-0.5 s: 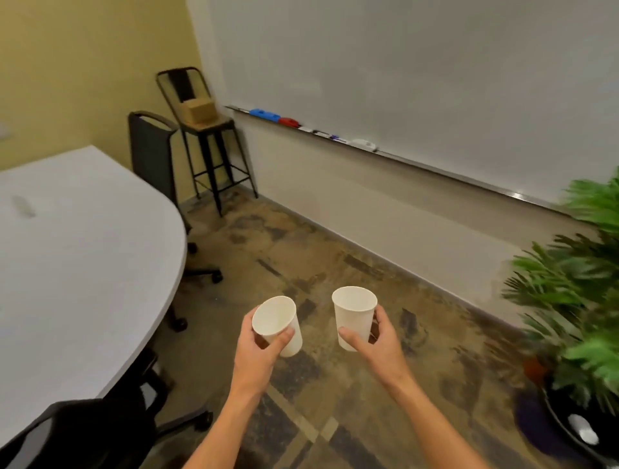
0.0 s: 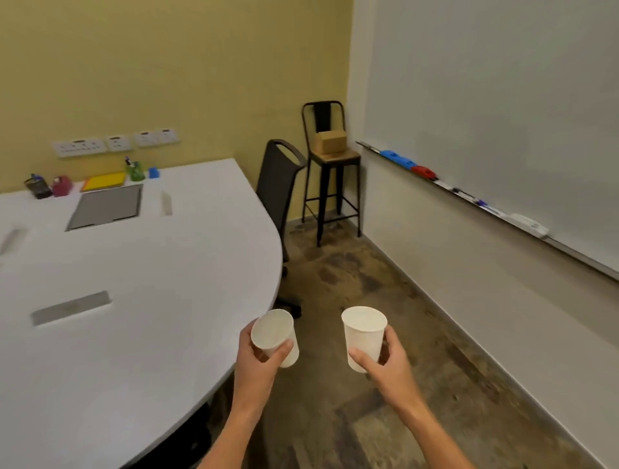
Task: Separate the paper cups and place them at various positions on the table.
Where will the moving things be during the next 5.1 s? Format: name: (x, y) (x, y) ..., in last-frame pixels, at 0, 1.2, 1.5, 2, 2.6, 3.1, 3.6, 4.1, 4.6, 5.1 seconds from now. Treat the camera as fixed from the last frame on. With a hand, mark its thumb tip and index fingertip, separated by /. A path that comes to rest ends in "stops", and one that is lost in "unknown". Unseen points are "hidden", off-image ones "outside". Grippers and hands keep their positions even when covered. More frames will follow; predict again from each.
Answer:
white paper cup: (276, 337) (191, 248) (157, 247) (144, 260) (136, 279) stops
white paper cup: (364, 337) (251, 210) (218, 203) (198, 213) (198, 216) (196, 220) (199, 213) (209, 198) (215, 191) (200, 189)
left hand: (297, 344)/(264, 317) (204, 240)/(177, 244) (167, 238)/(141, 245) (159, 254)/(131, 261) (151, 270)/(125, 283) (152, 278)/(123, 293) (176, 250)/(157, 253) (191, 229)/(173, 231) (204, 220)/(184, 220) (208, 228)/(191, 230)
right hand: (351, 354)/(371, 320) (251, 215)/(247, 203) (216, 207)/(213, 197) (196, 216)/(193, 209) (197, 220)/(194, 214) (195, 223)/(193, 217) (199, 218)/(196, 209) (208, 200)/(207, 193) (214, 195)/(213, 185) (199, 192)/(200, 185)

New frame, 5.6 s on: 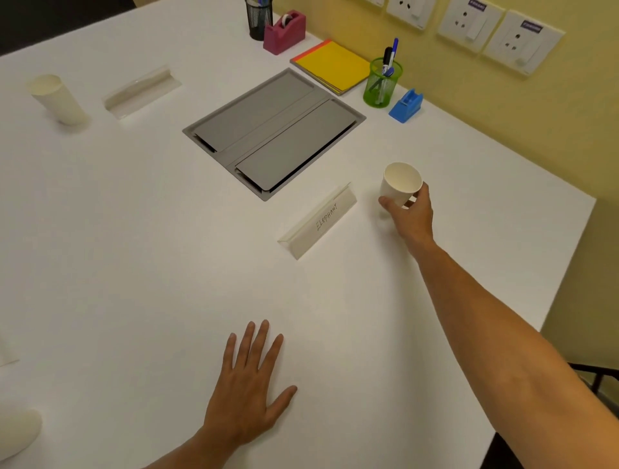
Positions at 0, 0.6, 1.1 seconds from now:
white paper cup: (399, 187) (378, 171) (376, 171)
right hand: (380, 199)/(407, 182) (360, 185)/(383, 169) (368, 204)/(398, 177)

